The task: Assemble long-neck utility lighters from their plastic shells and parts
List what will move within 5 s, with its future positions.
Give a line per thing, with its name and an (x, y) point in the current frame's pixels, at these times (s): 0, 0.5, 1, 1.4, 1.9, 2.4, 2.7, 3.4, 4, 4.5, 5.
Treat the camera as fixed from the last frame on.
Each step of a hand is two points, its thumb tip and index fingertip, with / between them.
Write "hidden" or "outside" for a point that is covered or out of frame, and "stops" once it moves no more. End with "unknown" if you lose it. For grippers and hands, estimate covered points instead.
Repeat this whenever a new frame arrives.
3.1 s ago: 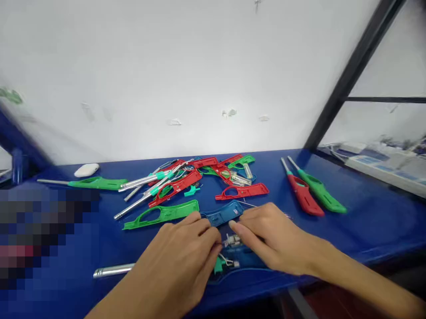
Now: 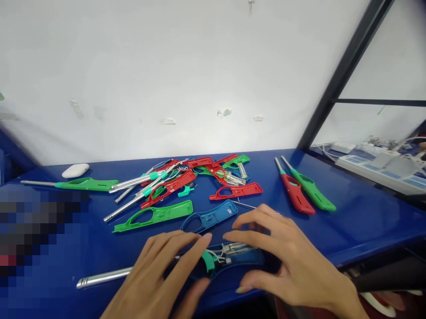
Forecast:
right hand: (233, 284)/(227, 240) (206, 293)/(193, 257) (211, 281)/(197, 257) (211, 283)/(197, 258) (211, 280)/(197, 258) (212, 280)/(198, 257) (212, 283)/(201, 258) (212, 284)/(205, 259) (213, 282)/(206, 257) (211, 284)/(206, 259) (239, 219)/(224, 206)

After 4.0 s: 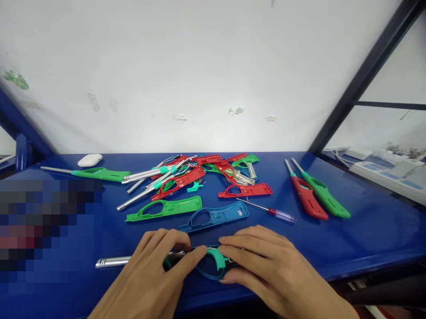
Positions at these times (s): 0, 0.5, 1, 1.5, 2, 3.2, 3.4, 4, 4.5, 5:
blue plastic shell cover: (216, 215) (216, 215) (216, 215) (217, 217) (217, 228) (224, 240) (228, 251) (225, 251) (226, 255) (226, 255)
left hand: (171, 264)/(206, 248) (196, 265)/(203, 251) (195, 266)/(200, 247) (181, 262)/(189, 237) (177, 248)/(183, 235) (170, 253)/(178, 234) (175, 258)/(184, 238) (178, 256)/(184, 240) (183, 259)/(189, 242) (173, 254)/(194, 244)
right hand: (224, 277)/(216, 252) (221, 278)/(216, 254) (249, 217)/(235, 204) (243, 222)/(239, 224) (250, 221)/(249, 224) (254, 251)/(249, 226) (257, 261)/(252, 234) (252, 262)/(247, 238) (252, 262)/(248, 241) (252, 263)/(248, 247)

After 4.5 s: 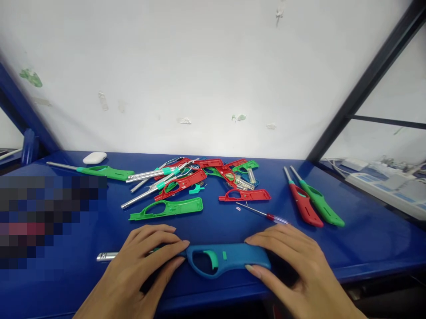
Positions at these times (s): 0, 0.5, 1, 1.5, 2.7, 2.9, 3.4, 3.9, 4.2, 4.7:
blue lighter body with metal neck: (209, 261) (209, 261) (209, 260) (208, 259) (210, 269) (220, 235) (233, 212) (235, 210) (235, 211) (231, 222)
blue plastic shell cover: (225, 256) (225, 256) (225, 257) (224, 257) (234, 275) (244, 251) (249, 230) (251, 230) (250, 231) (250, 243)
left hand: (184, 258)/(191, 242) (175, 252)/(195, 244) (194, 261)/(200, 238) (176, 257)/(191, 240) (164, 266)/(193, 252) (162, 245)/(186, 223) (171, 239)/(186, 222) (177, 241)/(186, 230) (178, 241)/(186, 230) (172, 246)/(195, 225)
right hand: (249, 264)/(247, 244) (250, 265)/(247, 249) (248, 267)/(242, 244) (222, 268)/(224, 256) (242, 302)/(216, 241) (247, 264)/(234, 214) (245, 238)/(242, 200) (246, 245)/(243, 199) (243, 234)/(241, 197) (248, 232)/(230, 217)

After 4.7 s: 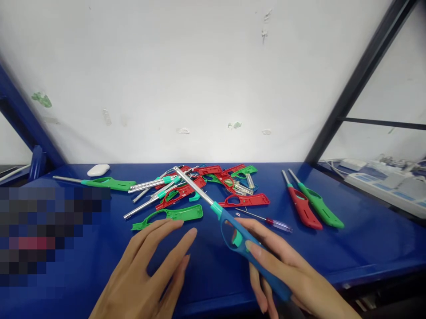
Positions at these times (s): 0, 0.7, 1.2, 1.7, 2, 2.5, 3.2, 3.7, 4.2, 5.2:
blue lighter body with metal neck: (230, 228) (213, 261) (212, 270) (213, 266) (211, 263) (213, 264) (213, 266) (213, 261) (213, 265) (214, 260)
blue plastic shell cover: (249, 248) (232, 254) (231, 261) (231, 257) (231, 256) (232, 259) (233, 259) (230, 257) (231, 259) (212, 206)
left hand: (174, 254)/(195, 232) (159, 273)/(203, 252) unknown
right hand: (246, 237)/(231, 223) (234, 265)/(230, 243) (234, 266)/(230, 242) (234, 264)/(229, 240) (234, 260)/(230, 240) (238, 254)/(228, 248) (240, 256)/(230, 255) (234, 261)/(232, 252) (237, 268)/(227, 245) (238, 270)/(230, 225)

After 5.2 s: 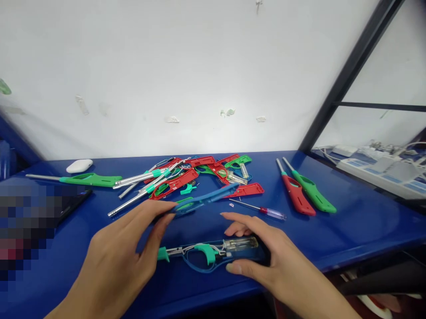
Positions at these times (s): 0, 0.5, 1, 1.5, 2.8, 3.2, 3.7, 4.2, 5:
blue lighter body with metal neck: (206, 253) (210, 257) (215, 260) (217, 262) (217, 261) (213, 261) (214, 264) stops
blue plastic shell cover: (203, 198) (210, 216) stops
left hand: (171, 219)/(175, 209) (188, 250)/(219, 256) (211, 253)/(214, 264) (207, 252)/(215, 262) (205, 255)/(214, 267) (212, 265)/(233, 243) (208, 247)/(215, 251) (211, 252)/(212, 261) (216, 246)/(211, 260)
right hand: (231, 261)/(223, 217) (223, 268)/(216, 248) (222, 272)/(211, 244) (222, 269)/(215, 242) (220, 275)/(213, 252) (228, 276)/(237, 254) (227, 279)/(240, 266) stops

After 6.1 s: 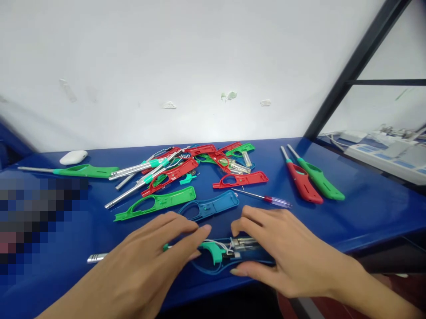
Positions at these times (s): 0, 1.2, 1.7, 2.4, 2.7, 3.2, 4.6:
blue lighter body with metal neck: (213, 253) (210, 256) (210, 256) (210, 256) (208, 258) (209, 258) (212, 262)
blue plastic shell cover: (210, 206) (210, 206) (199, 208) (224, 231) (226, 247) (227, 253) (230, 257)
right hand: (232, 271)/(234, 241) (250, 220)/(236, 216) (220, 212)/(210, 202) (249, 229)/(233, 211) (251, 255)/(240, 225) (248, 258)/(240, 233) (252, 263)/(245, 240)

